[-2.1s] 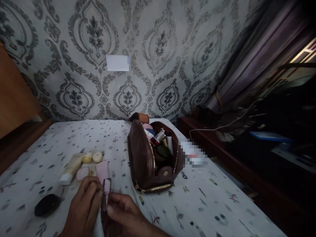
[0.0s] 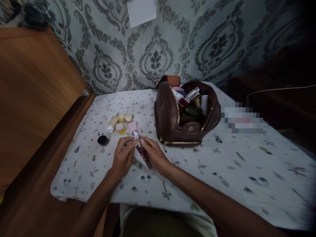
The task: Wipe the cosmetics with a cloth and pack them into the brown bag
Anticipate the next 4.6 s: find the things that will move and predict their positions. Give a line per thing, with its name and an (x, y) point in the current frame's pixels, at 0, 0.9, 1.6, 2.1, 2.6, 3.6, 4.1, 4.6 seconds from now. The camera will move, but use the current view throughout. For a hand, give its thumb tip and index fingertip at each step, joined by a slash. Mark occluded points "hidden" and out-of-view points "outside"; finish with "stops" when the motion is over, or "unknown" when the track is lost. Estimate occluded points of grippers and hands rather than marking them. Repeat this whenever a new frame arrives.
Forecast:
white cloth: (139, 157) (133, 154) (138, 163) (140, 167) (131, 156) (138, 167) (133, 159) (137, 167)
left hand: (132, 147)/(140, 140) (125, 143)/(131, 136) (132, 150)/(141, 142) (136, 155)/(147, 149) (124, 144)/(130, 136) (133, 153)/(144, 147) (125, 145)/(131, 136) (134, 153)/(145, 147)
right hand: (139, 139)/(135, 138) (135, 143)/(132, 143) (139, 139)/(138, 144) (141, 137)/(138, 136) (134, 145)/(132, 142) (139, 140)/(136, 135) (135, 145)/(131, 141) (140, 140)/(137, 138)

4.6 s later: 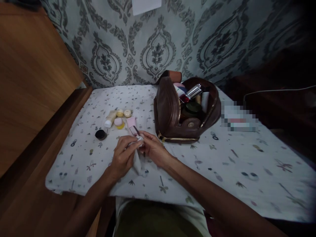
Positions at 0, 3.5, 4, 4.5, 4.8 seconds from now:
white cloth: (137, 161) hidden hidden hidden (134, 155)
right hand: (140, 134)/(137, 133) (191, 80)/(190, 72) (193, 79)/(193, 73) (205, 62)/(201, 63) (157, 133)/(147, 131)

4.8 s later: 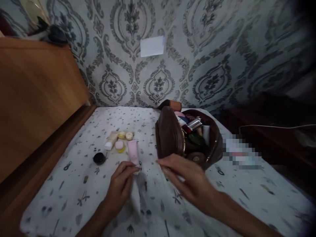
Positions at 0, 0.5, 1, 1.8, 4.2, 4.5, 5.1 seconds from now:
white cloth: (135, 192) (111, 166) (115, 146) (113, 164) hidden (129, 168) (142, 178)
yellow jar with pale pink lid: (120, 146) (120, 146) (120, 146) (120, 146) hidden (143, 182) (138, 188)
left hand: (130, 173)/(141, 169) (104, 152)/(110, 146) (118, 129)/(125, 129) (125, 148)/(121, 141) unknown
right hand: (164, 171)/(153, 167) (141, 171)/(137, 169) (144, 173)/(138, 171) (144, 171)/(139, 169) unknown

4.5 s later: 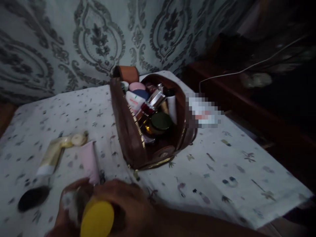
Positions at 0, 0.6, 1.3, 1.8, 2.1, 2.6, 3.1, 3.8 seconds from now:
white cloth: (73, 204) (91, 217) outside hidden hidden hidden hidden hidden
yellow jar with pale pink lid: (97, 219) (95, 227) (224, 158) (186, 132) (168, 144) hidden hidden hidden
brown cosmetics bag: (152, 122) (152, 122) (152, 122) (148, 125) stops
left hand: (89, 193)/(89, 178) (80, 206)/(97, 188) (156, 209)/(152, 163) (157, 191)/(168, 169) (151, 188)/(165, 171) (150, 191)/(163, 172) stops
right hand: outside/(87, 200) outside/(94, 219) unknown

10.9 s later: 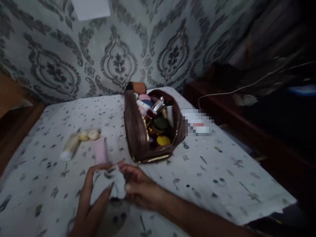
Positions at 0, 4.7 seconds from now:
right hand: (125, 191)/(115, 172) (182, 119)/(179, 110)

